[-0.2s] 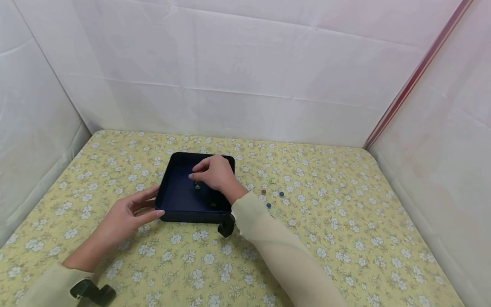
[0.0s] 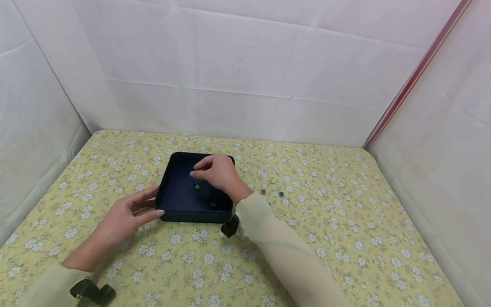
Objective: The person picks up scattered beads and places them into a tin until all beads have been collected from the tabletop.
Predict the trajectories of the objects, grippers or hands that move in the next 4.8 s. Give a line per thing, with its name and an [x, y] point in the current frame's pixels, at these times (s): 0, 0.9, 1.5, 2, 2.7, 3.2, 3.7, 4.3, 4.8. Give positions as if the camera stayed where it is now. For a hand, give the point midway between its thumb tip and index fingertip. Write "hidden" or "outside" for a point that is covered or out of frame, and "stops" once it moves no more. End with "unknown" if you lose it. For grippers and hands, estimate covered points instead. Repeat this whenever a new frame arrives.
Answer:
right hand: [191, 172] [207, 168] [232, 174] [253, 175] [270, 180] [274, 187] [274, 192] stops

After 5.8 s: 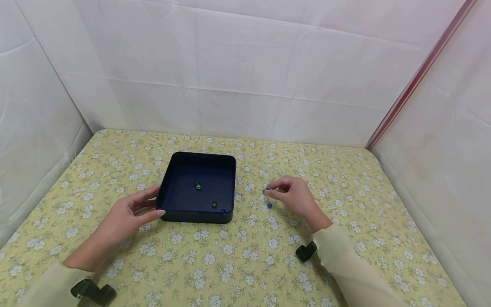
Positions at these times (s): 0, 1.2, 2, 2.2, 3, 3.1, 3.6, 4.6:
blue glass bead: [267, 188] [232, 181] [214, 178] [209, 176] [193, 175] [193, 175] [190, 177] [190, 183]
right hand: [261, 189] [227, 182] [210, 179] [206, 178] [191, 177] [190, 177] [188, 178] [188, 182]

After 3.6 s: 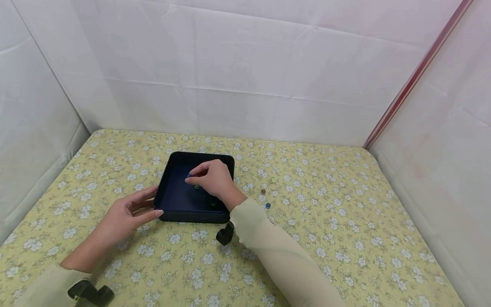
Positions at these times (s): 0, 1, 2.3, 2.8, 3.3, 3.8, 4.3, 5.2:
blue glass bead: [189, 177] [188, 183] hidden [216, 208] stops
right hand: [186, 178] [186, 182] [196, 173] [208, 170] [236, 168] [257, 170] [263, 173] [264, 180]

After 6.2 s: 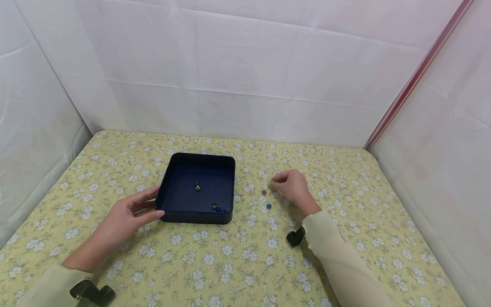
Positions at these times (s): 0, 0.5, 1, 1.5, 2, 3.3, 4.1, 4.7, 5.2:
yellow-green glass bead: [271, 182] [268, 180] [257, 174] [237, 173] [217, 172] [194, 169] [194, 175] hidden hidden
right hand: [264, 182] [260, 180] [251, 175] [233, 174] [215, 173] [192, 171] [193, 175] [194, 173] [200, 164]

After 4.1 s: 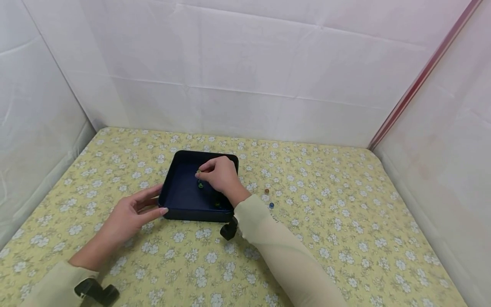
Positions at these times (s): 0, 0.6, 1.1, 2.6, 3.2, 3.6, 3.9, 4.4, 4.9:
yellow-green glass bead: [198, 173] hidden hidden [219, 199] stops
right hand: [196, 173] [197, 171] [203, 163] [256, 172] [263, 188] [263, 197] [263, 200] [264, 203] [265, 204]

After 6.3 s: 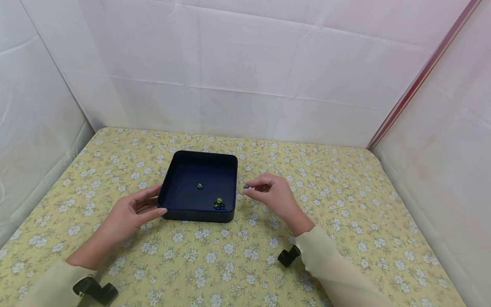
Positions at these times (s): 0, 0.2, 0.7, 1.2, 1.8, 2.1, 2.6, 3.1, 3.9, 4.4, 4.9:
blue glass bead: [246, 187] [241, 183] [229, 177] [214, 173] [203, 171] [199, 171] [194, 171] [193, 173] [194, 176] [193, 189] [193, 189]
right hand: [240, 187] [236, 184] [223, 178] [210, 176] [200, 174] [196, 173] [191, 174] [190, 175] [191, 178] [191, 176] [196, 172]

